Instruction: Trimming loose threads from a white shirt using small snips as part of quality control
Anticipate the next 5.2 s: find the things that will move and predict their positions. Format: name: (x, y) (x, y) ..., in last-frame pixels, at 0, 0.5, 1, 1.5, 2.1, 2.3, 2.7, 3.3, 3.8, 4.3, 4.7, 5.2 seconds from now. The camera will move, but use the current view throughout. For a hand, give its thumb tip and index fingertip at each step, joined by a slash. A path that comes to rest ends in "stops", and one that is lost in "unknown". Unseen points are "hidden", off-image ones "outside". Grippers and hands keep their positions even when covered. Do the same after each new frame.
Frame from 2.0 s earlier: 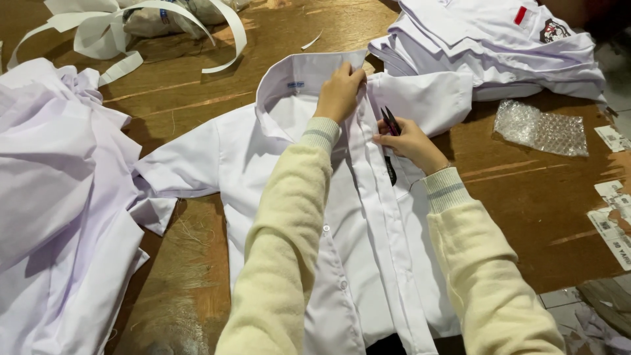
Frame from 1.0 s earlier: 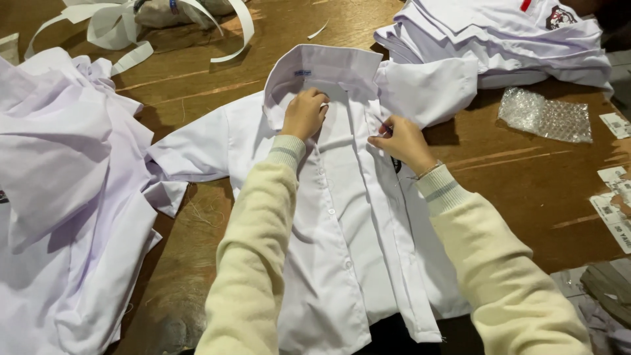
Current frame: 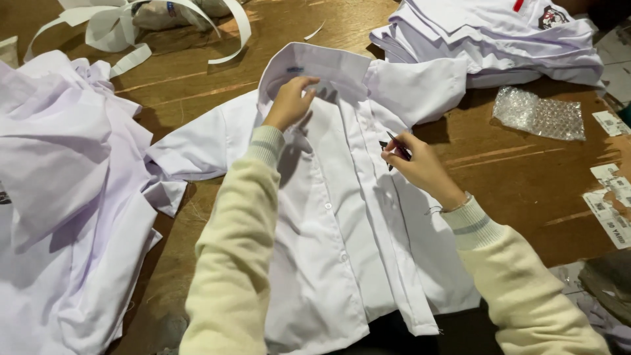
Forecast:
black and pink thread snips: (399, 147) (369, 175) (367, 180) (368, 180) (367, 182) (367, 183) (365, 186) (342, 205) (339, 210) stops
white short-sleeved shirt: (345, 195) (332, 206) stops
left hand: (315, 92)/(318, 78) (303, 205)/(302, 201) (298, 200)/(301, 189) (296, 199)/(299, 186) (308, 212)/(310, 206) (319, 217)/(315, 213) (323, 217)/(318, 213) (320, 212)/(317, 209) stops
right hand: (385, 159)/(386, 151) (358, 192)/(361, 183) (355, 195)/(360, 187) (355, 196)/(360, 187) (355, 198)/(360, 190) (355, 198)/(360, 189) (352, 200)/(356, 190) (345, 217)/(336, 196) (340, 220)/(334, 206) stops

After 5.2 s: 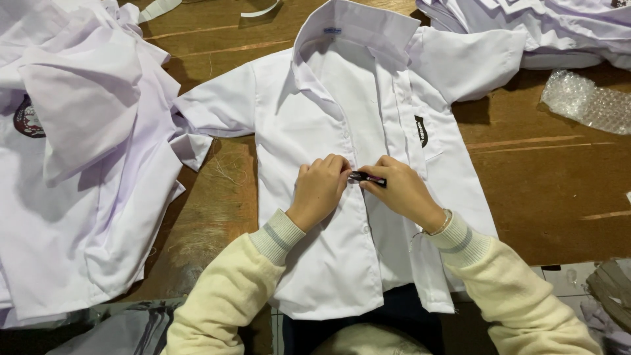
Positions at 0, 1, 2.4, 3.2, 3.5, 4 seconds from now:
black and pink thread snips: (367, 177) (368, 176) (377, 174) (371, 178) (373, 178) (391, 163)
left hand: (349, 172)/(344, 170) (349, 171)/(345, 169) (355, 166)/(353, 165) (355, 167)/(353, 165) (355, 168)/(353, 166) (223, 161)/(222, 158)
right hand: (364, 186)/(359, 171) (366, 185)/(361, 170) (374, 184)/(368, 168) (369, 185)/(362, 170) (371, 184)/(363, 171) (383, 173)/(379, 157)

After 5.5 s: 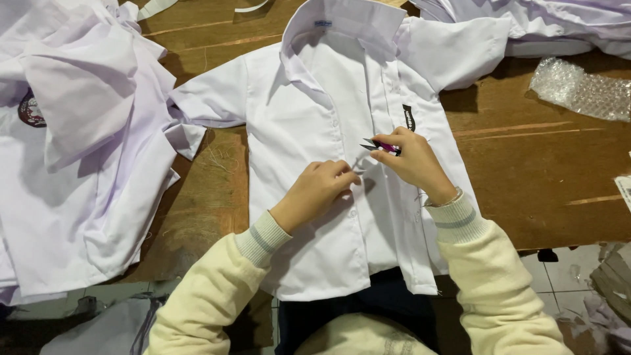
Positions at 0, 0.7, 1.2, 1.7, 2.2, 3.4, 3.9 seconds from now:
black and pink thread snips: (382, 147) (384, 151) (390, 211) (376, 214) (374, 212) (377, 206) (382, 200)
left hand: (351, 196)/(353, 187) (359, 215)/(353, 209) (356, 209)/(359, 214) (355, 201)/(365, 198) (358, 200)/(363, 198) (347, 187)/(351, 177) (216, 164)/(209, 161)
right hand: (374, 156)/(374, 139) (378, 161)/(375, 144) (382, 220)/(378, 201) (370, 222)/(364, 204) (368, 221)/(362, 205) (371, 214)/(364, 197) (373, 208)/(368, 192)

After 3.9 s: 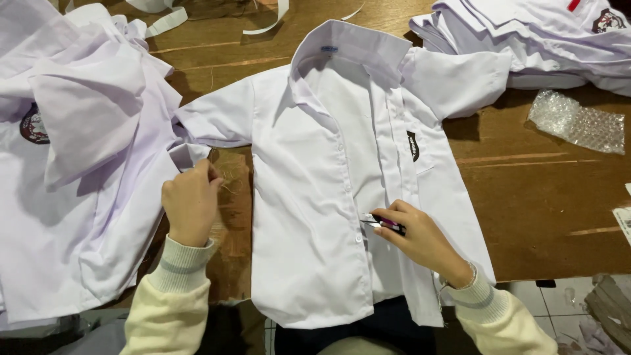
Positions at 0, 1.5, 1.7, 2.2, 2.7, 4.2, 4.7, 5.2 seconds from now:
black and pink thread snips: (385, 224) (369, 128) (369, 133) (368, 136) stops
left hand: (220, 182)/(213, 180) (343, 146)/(342, 143) (341, 139)/(343, 136) (335, 140)/(348, 135) (342, 137)/(349, 129) (347, 137)/(346, 134) (350, 160)/(347, 152) (345, 133)/(344, 131)
right hand: (377, 232)/(372, 215) (362, 135)/(361, 123) (362, 140)/(362, 128) (363, 144)/(361, 130) (363, 146)/(362, 132) stops

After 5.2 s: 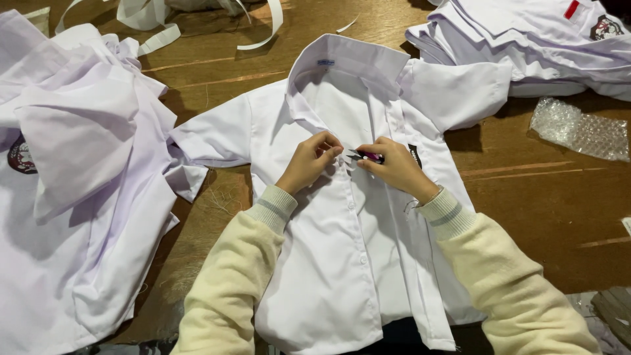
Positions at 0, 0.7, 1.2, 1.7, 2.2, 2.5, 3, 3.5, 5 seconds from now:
black and pink thread snips: (367, 156) (356, 163) (353, 165) (354, 165) (383, 143) (390, 136) (392, 135) (391, 132) (398, 122)
left hand: (343, 150)/(341, 148) (342, 145)/(341, 144) (343, 145)/(342, 145) (343, 146)/(341, 147) (293, 118)/(288, 117) (210, 180)/(209, 184) (197, 183)/(191, 186) (202, 170)/(204, 164) (320, 124)/(315, 125)
right hand: (361, 165)/(358, 150) (353, 173)/(349, 157) (351, 171)/(348, 160) (353, 172)/(349, 161) (375, 150)/(373, 137) (382, 142)/(382, 129) (383, 140)/(384, 127) (384, 138)/(384, 125) (391, 124)/(393, 119)

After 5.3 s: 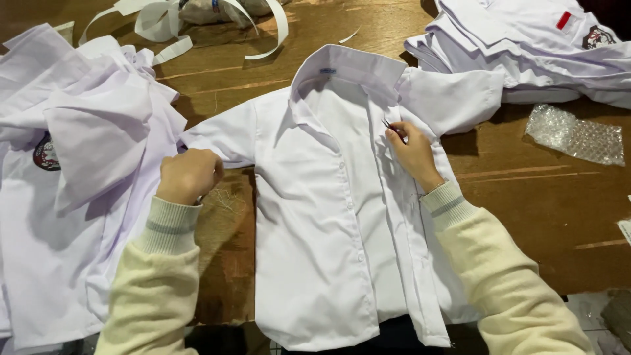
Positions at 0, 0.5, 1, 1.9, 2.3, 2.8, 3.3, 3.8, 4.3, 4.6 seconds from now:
black and pink thread snips: (393, 129) (395, 130) (393, 131) (350, 169) (364, 147) (356, 126) (348, 134) (344, 134) (344, 134) (349, 132)
left hand: (218, 173)/(219, 181) (223, 167)/(215, 168) (304, 117)/(281, 104) (308, 118)/(323, 103) (340, 138)/(332, 132) (338, 132)/(333, 130) (336, 128)/(332, 127) (336, 129)/(334, 127) (337, 130)/(334, 128) (332, 124)/(330, 121)
right hand: (387, 130)/(390, 126) (386, 131)/(390, 126) (374, 139)/(385, 137) (344, 196)/(352, 180) (347, 158)/(359, 155) (350, 129)/(353, 120) (349, 141)/(347, 128) (347, 142)/(345, 130) (347, 140)/(345, 132) (349, 139)/(347, 127)

